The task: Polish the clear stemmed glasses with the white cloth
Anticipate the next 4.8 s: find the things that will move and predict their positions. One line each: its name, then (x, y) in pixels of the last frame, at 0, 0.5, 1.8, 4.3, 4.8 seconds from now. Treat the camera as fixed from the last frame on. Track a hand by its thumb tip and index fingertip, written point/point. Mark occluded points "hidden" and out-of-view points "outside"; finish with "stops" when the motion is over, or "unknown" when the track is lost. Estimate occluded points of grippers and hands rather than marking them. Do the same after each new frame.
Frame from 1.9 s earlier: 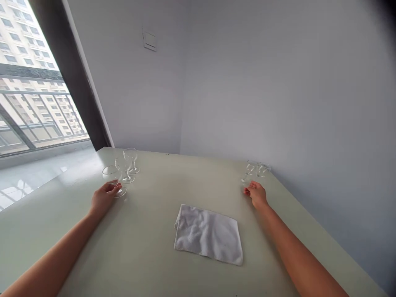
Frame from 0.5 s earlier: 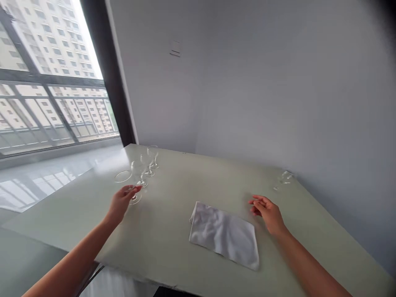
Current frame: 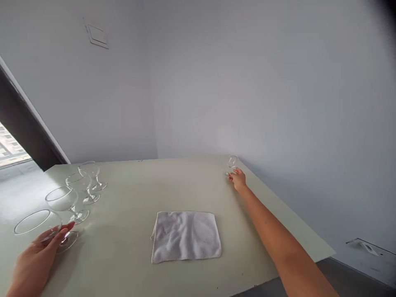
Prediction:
white cloth: (186, 236) (186, 236) (186, 236) (216, 251) (250, 213)
clear stemmed glass: (232, 166) (202, 161) outside hidden hidden
right hand: (229, 173)/(233, 169) (194, 169)/(195, 167) (191, 212)/(189, 206) (209, 262)/(199, 237) (240, 195)/(234, 191)

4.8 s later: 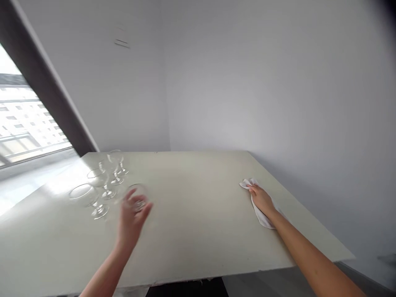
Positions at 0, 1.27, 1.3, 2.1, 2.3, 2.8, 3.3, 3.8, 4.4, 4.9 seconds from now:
white cloth: (260, 207) (179, 215) (179, 215) (186, 199) (177, 211) (182, 210) (184, 213) (187, 208) (186, 207) (190, 207)
clear stemmed glass: hidden (172, 190) (173, 190) (175, 187) (178, 184) (176, 192) (179, 188) (183, 187) stops
right hand: (250, 190)/(244, 185) (174, 203)/(175, 205) (174, 202)/(174, 206) (195, 183)/(191, 187) (179, 197)/(177, 199) (177, 202)/(174, 203) (186, 188)/(182, 196) (187, 189)/(185, 195) (188, 188)/(187, 191) (188, 189)/(188, 192)

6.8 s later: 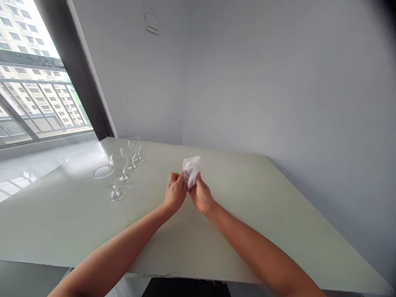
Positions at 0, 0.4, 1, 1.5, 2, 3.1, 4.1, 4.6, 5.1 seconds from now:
white cloth: (192, 170) (193, 189) (196, 183) (192, 189) (191, 207) stops
clear stemmed glass: (188, 175) (193, 175) (187, 177) (187, 178) (195, 185) (215, 166) (265, 163) stops
left hand: (185, 183)/(187, 174) (193, 183)/(195, 179) (191, 178)/(188, 174) (190, 177)/(185, 171) (200, 196)/(194, 177) (197, 186)/(190, 168) (194, 189)/(195, 181) unknown
right hand: (199, 172)/(188, 172) (197, 179)/(192, 187) (198, 186)/(199, 189) (191, 197)/(189, 192) (193, 192)/(191, 188) (209, 171)/(209, 171) (257, 170)/(262, 171) (236, 183)/(235, 183) (224, 186)/(222, 188)

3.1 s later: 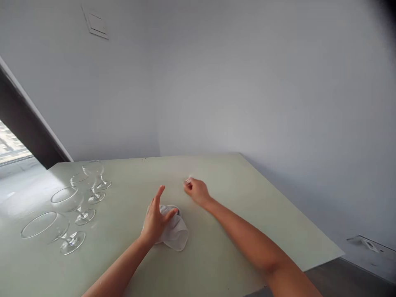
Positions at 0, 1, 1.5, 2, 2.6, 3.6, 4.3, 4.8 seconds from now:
white cloth: (174, 231) (174, 231) (174, 231) (174, 231) (167, 229) (178, 197) (173, 209) (171, 198)
clear stemmed glass: (189, 181) (238, 163) stops
clear stemmed glass: (96, 173) (96, 173) (96, 173) (101, 174) (148, 191) (137, 174) (154, 187) (148, 179)
left hand: (174, 207)/(163, 188) (172, 210)/(172, 200) unknown
right hand: (187, 185)/(186, 184) (233, 171)/(237, 170) (214, 191)/(214, 190) (203, 199)/(202, 200) (169, 206)/(171, 208) (192, 189)/(184, 185) (180, 198)/(176, 185) (181, 180)/(179, 190)

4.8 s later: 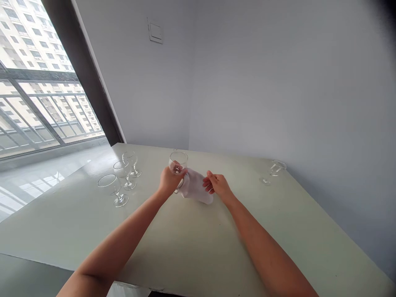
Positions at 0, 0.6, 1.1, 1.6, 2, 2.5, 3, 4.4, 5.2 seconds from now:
white cloth: (196, 186) (215, 192) (195, 175) (198, 195) (188, 205) (207, 210) (209, 214) (209, 189) (204, 203)
clear stemmed glass: (178, 165) (195, 187) (187, 179) (189, 188) (191, 186) (207, 191) (212, 199) (204, 192) (204, 179)
left hand: (186, 171)/(181, 173) (192, 191)/(193, 184) (190, 187)/(184, 174) (191, 194)/(189, 180) (190, 191)/(192, 179) (204, 203)/(205, 186) (202, 204)/(206, 193) (198, 198)/(202, 181) (207, 181)/(205, 174)
right hand: (206, 173)/(203, 182) (218, 169)/(214, 170) (193, 186)/(192, 188) (194, 204)/(189, 197) (193, 189)/(191, 192) (211, 197)/(209, 202) (211, 205)/(209, 209) (213, 174)/(210, 184) (211, 188)/(205, 196)

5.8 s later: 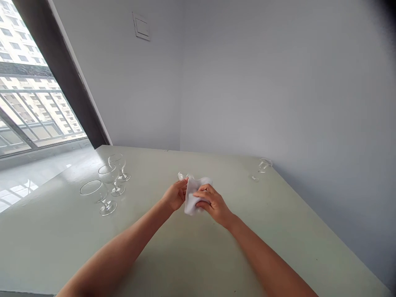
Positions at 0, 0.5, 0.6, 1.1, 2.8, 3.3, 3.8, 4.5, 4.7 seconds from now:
white cloth: (195, 194) (199, 198) (199, 199) (191, 214) (191, 214) (191, 214) (197, 208) (225, 221) (231, 205)
clear stemmed glass: (185, 181) (187, 176) (185, 173) (198, 175) (247, 167) stops
clear stemmed glass: (119, 167) (119, 167) (119, 167) (119, 167) (119, 167) (119, 167) (124, 167) (178, 170) (186, 175)
left hand: (189, 178)/(191, 183) (189, 174)/(187, 174) (185, 171)/(184, 172) (204, 181)/(192, 165) (150, 179)/(139, 176) (134, 167)/(119, 173) (136, 165)/(125, 166) (182, 176)/(182, 172) (187, 183)/(184, 174)
right hand: (198, 202)/(193, 196) (204, 195)/(203, 191) (203, 196)/(202, 193) (204, 189)/(202, 183) (189, 253)/(180, 229) (197, 225)/(188, 222) (205, 219)/(196, 222) (230, 191)/(226, 193) (241, 184)/(238, 182)

